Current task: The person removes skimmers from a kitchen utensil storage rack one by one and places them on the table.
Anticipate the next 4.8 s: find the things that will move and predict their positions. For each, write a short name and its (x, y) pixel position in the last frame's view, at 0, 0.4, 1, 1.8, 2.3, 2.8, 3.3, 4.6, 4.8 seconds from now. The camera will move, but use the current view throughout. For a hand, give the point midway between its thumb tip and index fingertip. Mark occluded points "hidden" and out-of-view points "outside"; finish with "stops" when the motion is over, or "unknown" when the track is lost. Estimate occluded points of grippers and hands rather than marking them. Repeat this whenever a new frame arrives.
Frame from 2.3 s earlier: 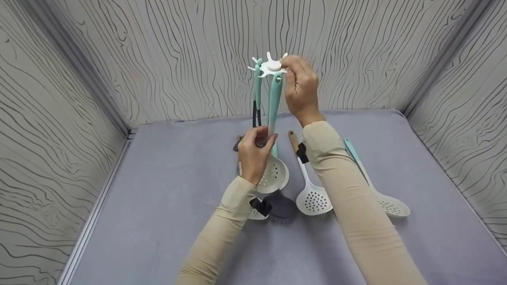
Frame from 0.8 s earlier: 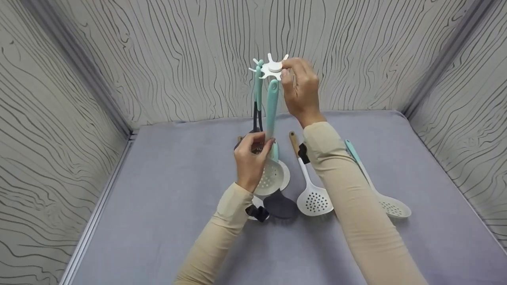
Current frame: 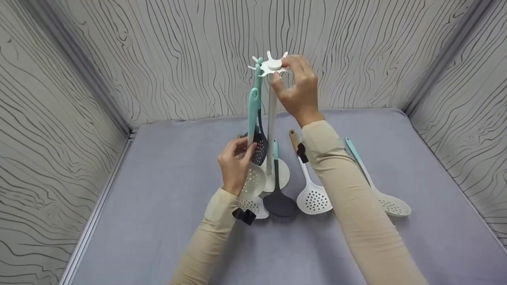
cream skimmer with teal handle: (250, 143) (241, 146) (229, 149) (218, 150) (215, 154) (214, 156) (213, 159) (219, 167) (219, 168)
left hand: (259, 148) (249, 150) (237, 152) (226, 153) (222, 156) (222, 158) (221, 161) (227, 164) (227, 165)

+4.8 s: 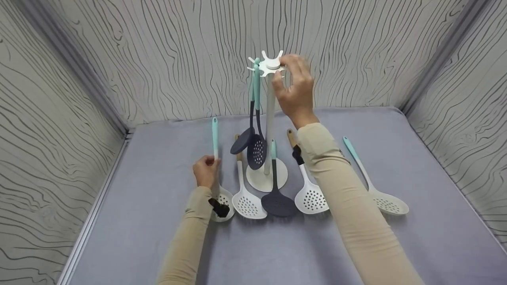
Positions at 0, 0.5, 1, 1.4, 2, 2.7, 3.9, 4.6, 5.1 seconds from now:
cream skimmer with teal handle: (217, 169) (218, 171) (218, 173) (220, 174) (221, 176) (221, 177) (227, 211) stops
left hand: (225, 165) (226, 167) (226, 169) (225, 173) (227, 174) (226, 175) (225, 174) (225, 167) (231, 156)

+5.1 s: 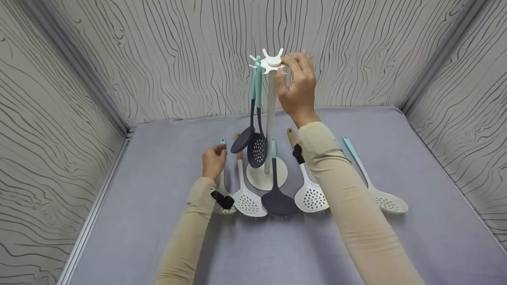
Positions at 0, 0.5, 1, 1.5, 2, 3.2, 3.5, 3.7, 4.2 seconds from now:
dark skimmer with teal handle: (252, 110) (252, 110) (252, 110) (252, 110) (250, 114) (248, 115) (247, 114) (244, 113) (238, 116)
left hand: (231, 155) (238, 150) (247, 143) (251, 139) (255, 135) (256, 136) (254, 136) (252, 135) (245, 137)

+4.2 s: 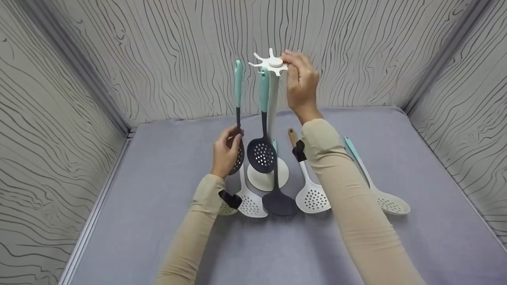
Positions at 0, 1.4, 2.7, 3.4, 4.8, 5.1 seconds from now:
dark skimmer with teal handle: (238, 117) (212, 139) (191, 146) (193, 154) (202, 163) (202, 167)
left hand: (246, 138) (218, 154) (196, 161) (198, 168) (207, 177) (207, 180)

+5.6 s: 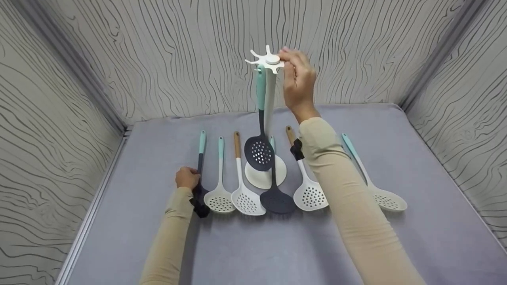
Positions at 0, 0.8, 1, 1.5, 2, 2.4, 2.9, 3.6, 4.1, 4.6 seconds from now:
left hand: (204, 181) (206, 184) (206, 184) (205, 185) (203, 186) (204, 185) (206, 180) (220, 170) (234, 160) (245, 152)

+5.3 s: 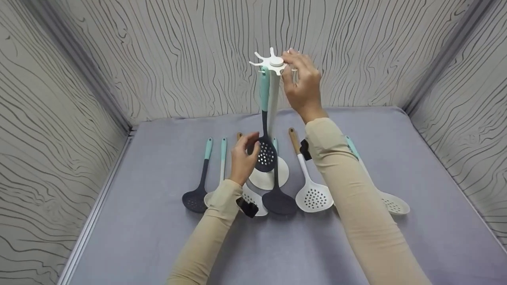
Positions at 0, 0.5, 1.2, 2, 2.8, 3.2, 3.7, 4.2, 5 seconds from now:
dark skimmer with teal handle: (265, 119) (265, 119) (264, 122) (262, 121) (247, 123) (241, 125) (231, 127) (220, 129) (204, 130)
left hand: (265, 145) (273, 135) (272, 138) (271, 137) (259, 139) (252, 140) (242, 141) (231, 142) (216, 143)

